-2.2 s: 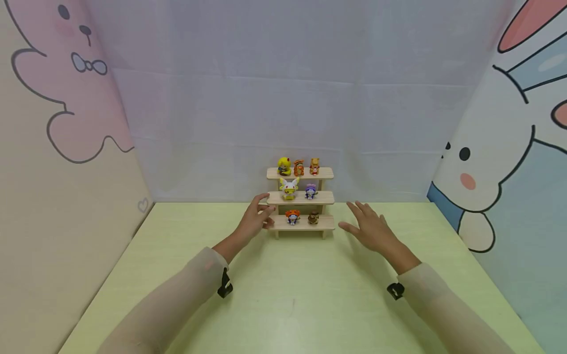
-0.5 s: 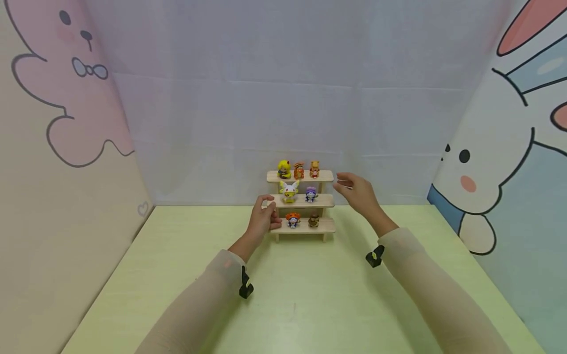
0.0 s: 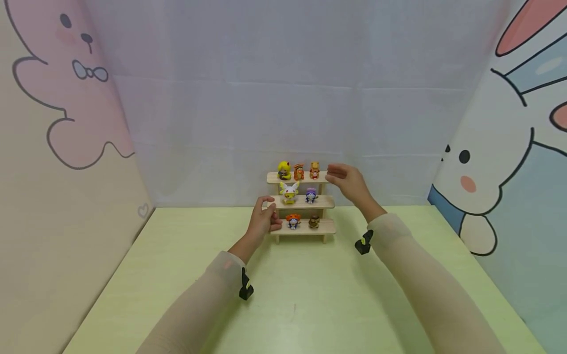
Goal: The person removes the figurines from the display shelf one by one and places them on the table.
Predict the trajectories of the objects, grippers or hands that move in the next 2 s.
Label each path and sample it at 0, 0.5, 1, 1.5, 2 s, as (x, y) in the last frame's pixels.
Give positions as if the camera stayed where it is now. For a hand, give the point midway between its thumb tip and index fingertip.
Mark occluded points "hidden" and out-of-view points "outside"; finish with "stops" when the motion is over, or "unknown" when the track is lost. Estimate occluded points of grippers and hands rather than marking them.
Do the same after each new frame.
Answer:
right hand: (326, 170) (319, 166) (313, 164) stops

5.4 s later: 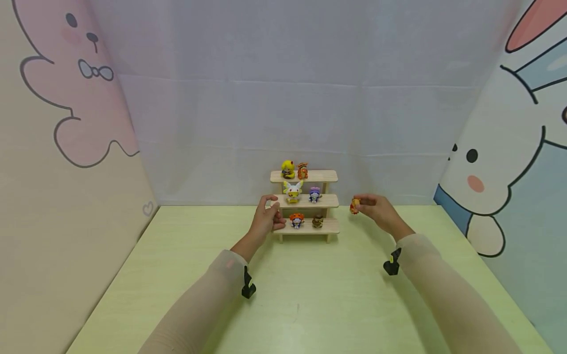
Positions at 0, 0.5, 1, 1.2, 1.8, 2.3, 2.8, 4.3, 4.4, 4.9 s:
yellow bear figurine in red shirt: (355, 206) (356, 213) stops
right hand: (353, 202) (354, 208) (354, 211) (354, 213) (355, 213) (357, 206) (355, 194) (330, 165) (328, 164) (316, 165)

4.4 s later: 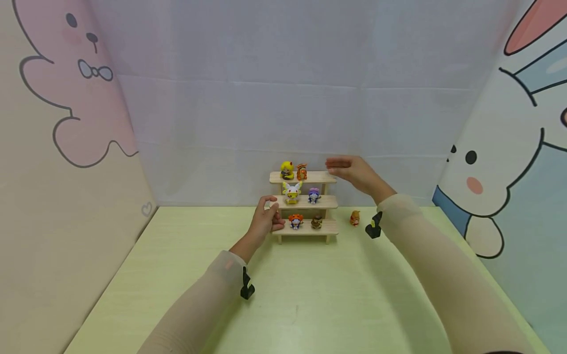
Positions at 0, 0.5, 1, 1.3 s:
right hand: (327, 165) (315, 165) (306, 166) (304, 166)

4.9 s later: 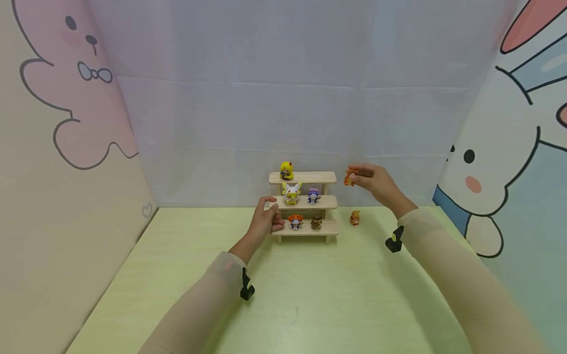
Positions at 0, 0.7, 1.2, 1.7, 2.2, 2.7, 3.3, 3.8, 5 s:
orange tiger figurine: (349, 178) (363, 193) (367, 200) (371, 209) (372, 216) stops
right hand: (349, 172) (362, 187) (366, 195) (371, 203) (371, 210) (370, 212) (371, 212) (372, 207) (355, 183)

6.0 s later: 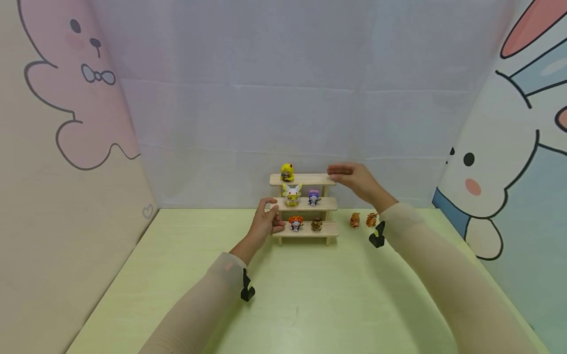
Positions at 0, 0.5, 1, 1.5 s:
right hand: (328, 172) (318, 171) (308, 171) (298, 168)

